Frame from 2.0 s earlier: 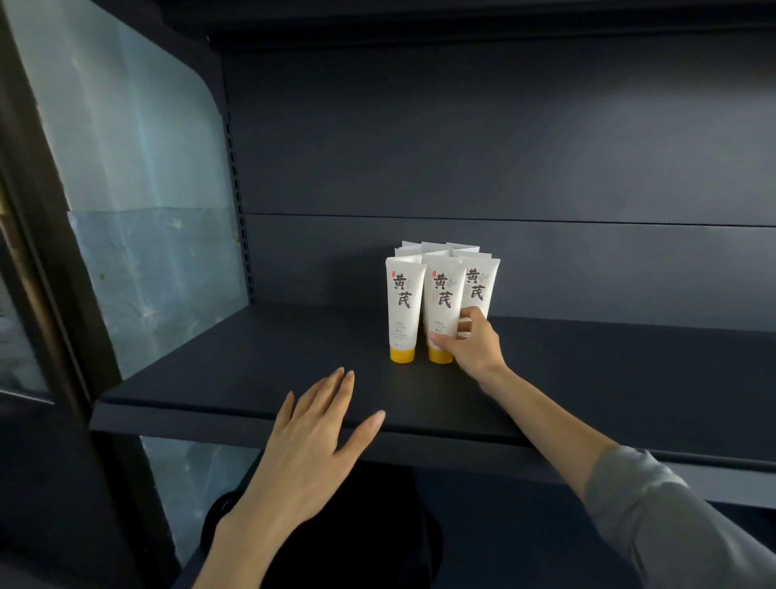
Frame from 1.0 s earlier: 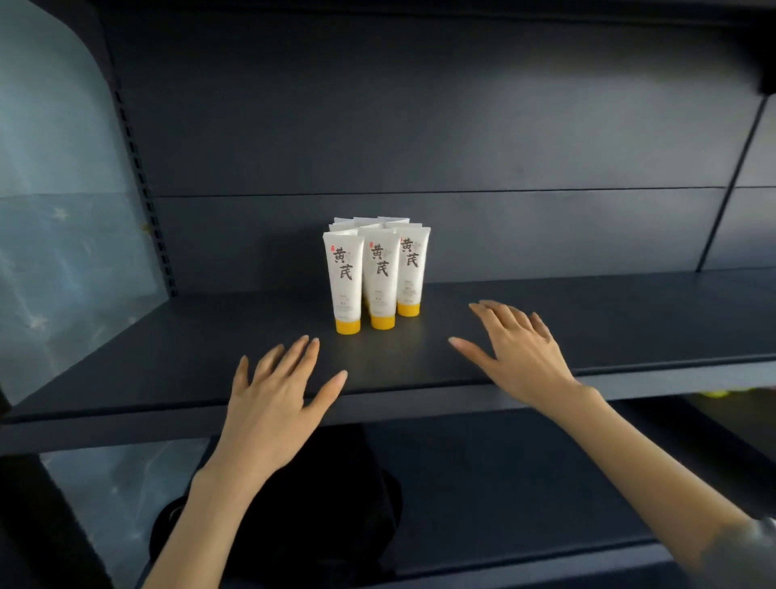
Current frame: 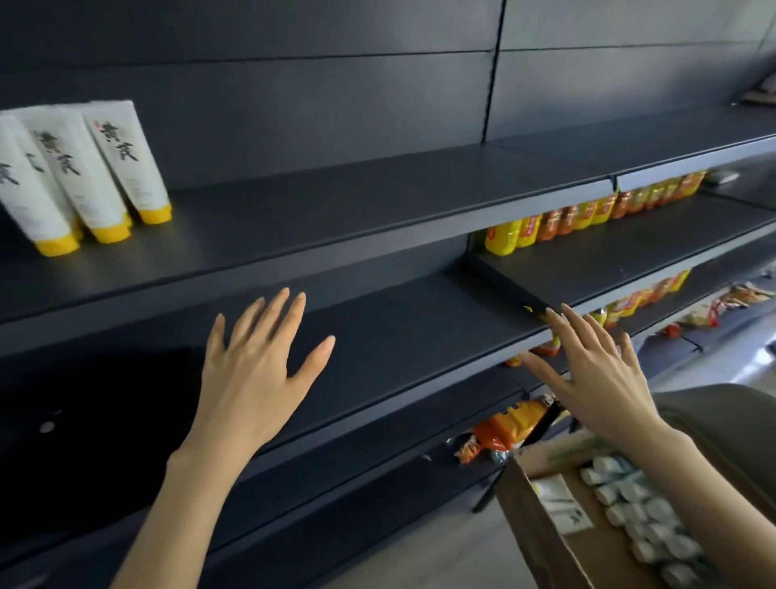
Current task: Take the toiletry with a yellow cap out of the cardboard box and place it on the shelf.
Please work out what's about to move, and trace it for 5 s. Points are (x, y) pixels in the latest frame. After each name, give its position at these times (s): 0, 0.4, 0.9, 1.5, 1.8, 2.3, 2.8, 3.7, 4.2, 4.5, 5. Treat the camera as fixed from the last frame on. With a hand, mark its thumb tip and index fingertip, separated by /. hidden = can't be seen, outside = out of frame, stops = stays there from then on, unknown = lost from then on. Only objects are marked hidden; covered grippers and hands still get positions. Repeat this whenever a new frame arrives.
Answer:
white tube with yellow cap: hidden (566, 521) (566, 521) (566, 521) (566, 521) (568, 522) (601, 482) (561, 430) (557, 426) (553, 423) (544, 420)
left hand: (330, 340)/(300, 290) (464, 367)/(432, 328) (538, 375)/(523, 349) (570, 421)/(560, 403) (577, 442)/(571, 424) (574, 433)/(571, 418) (585, 449)/(582, 446) (567, 423)/(569, 429) (563, 418)/(562, 423) (558, 415)/(557, 421) (551, 414)/(548, 418)
right hand: (524, 357)/(549, 304) (626, 425)/(648, 388) (643, 462)/(678, 454) (596, 502)/(626, 520) (566, 511)/(593, 543) (558, 515)/(563, 537) (591, 481)/(596, 493) (593, 485)/(593, 501) (546, 511)/(554, 534) (546, 498)/(562, 518) (555, 510)/(570, 523)

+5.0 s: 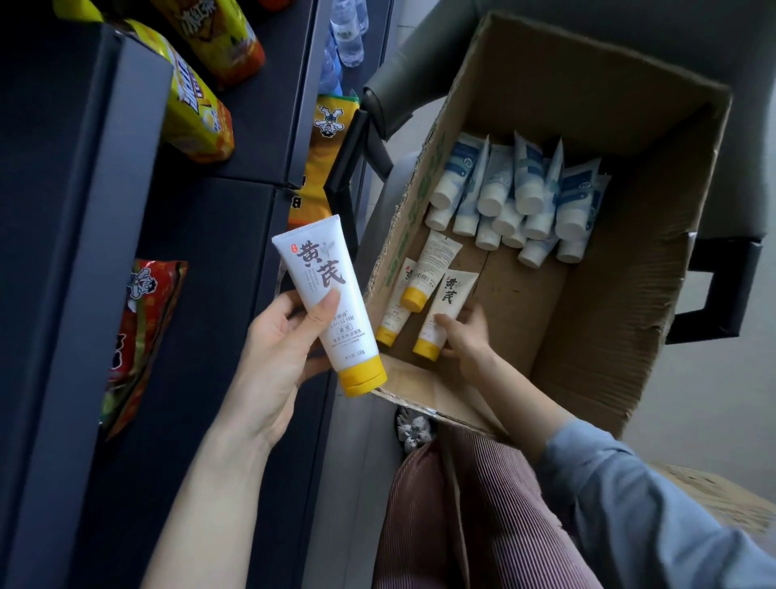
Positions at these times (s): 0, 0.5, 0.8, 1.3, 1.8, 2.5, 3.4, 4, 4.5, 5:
white tube with yellow cap: (335, 306) (282, 414) hidden hidden hidden hidden hidden hidden hidden hidden
white tube with yellow cap: (444, 313) (468, 362) hidden hidden hidden hidden hidden hidden hidden hidden
left hand: (334, 297)/(338, 280) (296, 402)/(288, 360) unknown
right hand: (435, 316)/(455, 305) (454, 352)/(470, 313) (438, 469)/(446, 368) unknown

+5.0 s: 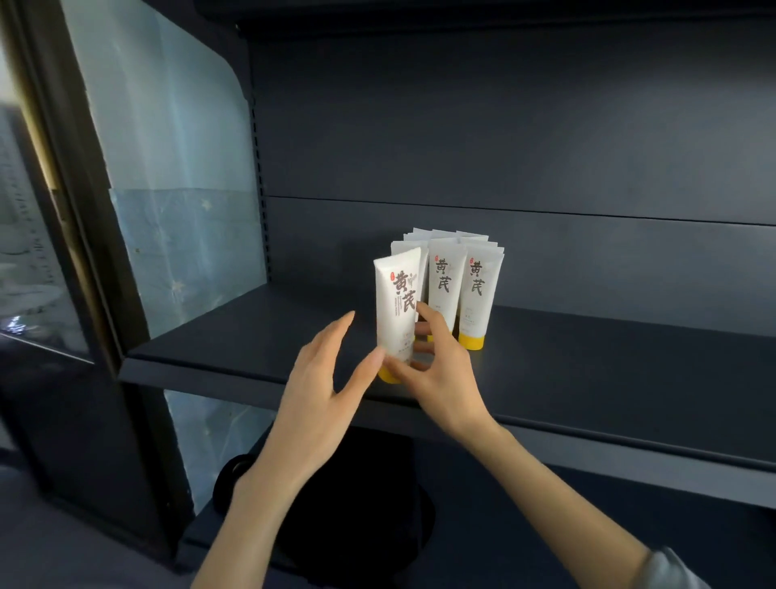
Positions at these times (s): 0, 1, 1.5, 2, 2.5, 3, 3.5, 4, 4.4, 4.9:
left hand: (379, 355)/(358, 306) (335, 405)/(318, 344) (404, 457)/(392, 376) (560, 553)/(495, 449) outside outside outside outside outside outside
right hand: (378, 353)/(402, 299) (393, 327)/(421, 308) (537, 418)/(560, 363) outside outside outside outside outside outside outside

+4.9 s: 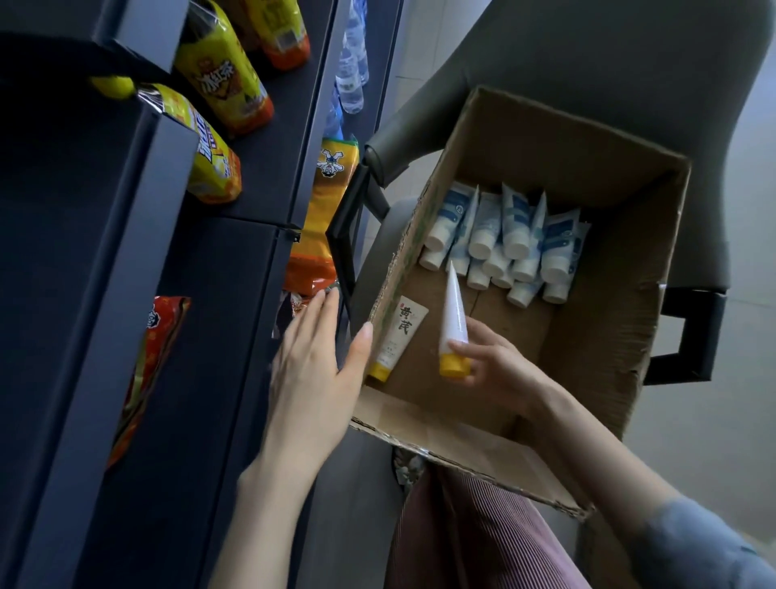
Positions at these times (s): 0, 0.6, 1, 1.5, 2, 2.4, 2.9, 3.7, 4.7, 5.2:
white tube with yellow cap: (453, 322) (415, 324) (369, 331) (324, 331) (305, 340) (295, 353) (171, 472) hidden hidden hidden
white tube with yellow cap: (396, 339) (396, 339) (396, 339) (396, 339) (399, 325) (410, 330) (452, 325) hidden hidden hidden
left hand: (369, 326)/(334, 275) (415, 324)/(404, 295) (376, 337)/(370, 311) (340, 329)/(332, 303) (320, 334)/(309, 311) (298, 339)/(291, 318) (179, 504)/(168, 415) unknown
right hand: (445, 346)/(443, 318) (446, 352)/(399, 342) (418, 351)/(377, 343) (389, 351)/(418, 341) (381, 334)/(410, 317) (404, 335)/(420, 322) (446, 332)/(446, 305) unknown

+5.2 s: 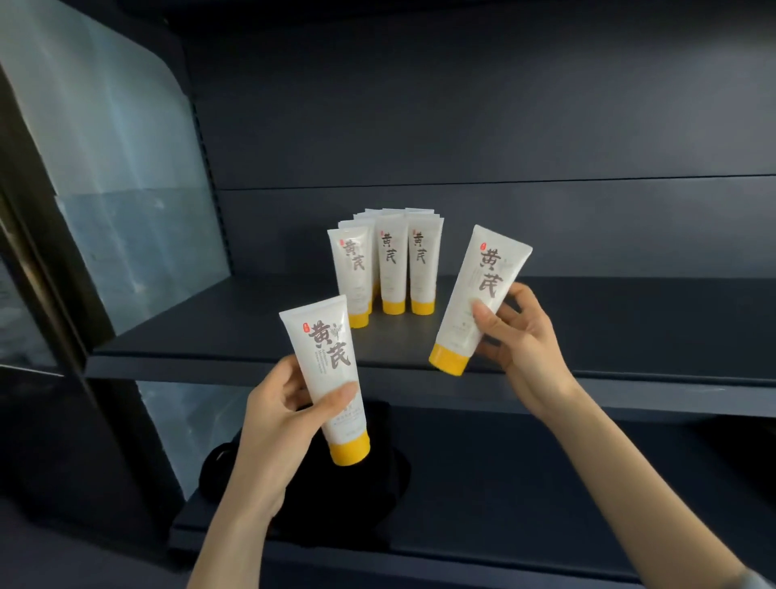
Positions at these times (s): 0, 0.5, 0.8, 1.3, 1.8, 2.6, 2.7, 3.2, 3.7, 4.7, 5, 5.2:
white tube with yellow cap: (330, 379) (286, 341) (297, 335) (316, 325) (352, 290) (409, 277) (417, 278) (425, 278) (423, 277) (442, 280) hidden hidden
white tube with yellow cap: (477, 300) (399, 274) (386, 273) (388, 271) (388, 271) (388, 271) (388, 271) (388, 271) (388, 271) (388, 271) hidden hidden
left hand: (354, 395)/(335, 355) (311, 360)/(299, 324) (321, 354)/(305, 320) (337, 341)/(319, 313) (370, 298)/(354, 276) (422, 299)/(408, 280) (408, 313)/(388, 286) (366, 354)/(337, 310) (357, 357)/(332, 313) (564, 498)/(532, 435) (685, 538)/(637, 466) outside/(730, 511)
right hand: (475, 305)/(479, 288) (393, 277)/(407, 257) (381, 279)/(395, 259) (380, 281)/(398, 262) (423, 281)/(418, 266) (402, 320)/(412, 276) (404, 312)/(421, 271) (410, 299)/(435, 269) (410, 297)/(435, 278) (763, 559)/outside outside outside

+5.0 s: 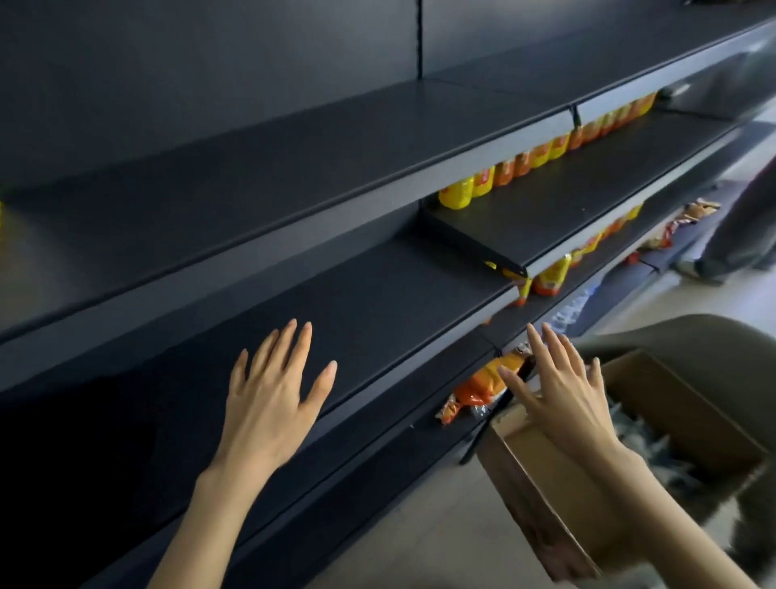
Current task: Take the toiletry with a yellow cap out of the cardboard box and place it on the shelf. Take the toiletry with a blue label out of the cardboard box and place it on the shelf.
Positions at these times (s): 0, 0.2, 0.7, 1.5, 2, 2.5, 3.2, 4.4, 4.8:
white tube with blue label: hidden hidden (667, 470) (667, 470) (670, 463) (662, 456) (619, 404) (591, 368) (584, 342)
white tube with blue label: hidden hidden (640, 436) (640, 436) (640, 436) (640, 436) (640, 436) (624, 432) (606, 402)
left hand: (331, 367)/(306, 317) (412, 350)/(383, 308) (532, 330)/(512, 304) (602, 359)/(592, 344) (619, 382)/(610, 370) (623, 395)/(617, 392) (625, 401)/(625, 404) (591, 364)/(595, 365) (585, 343)/(588, 343)
right hand: (503, 369)/(530, 319) (573, 384)/(595, 346) (648, 446)/(692, 441) (650, 435)/(682, 455) (650, 459)/(685, 476) (658, 450)/(655, 462) (615, 413)/(616, 420) (614, 427)/(625, 441) (596, 401)/(595, 408)

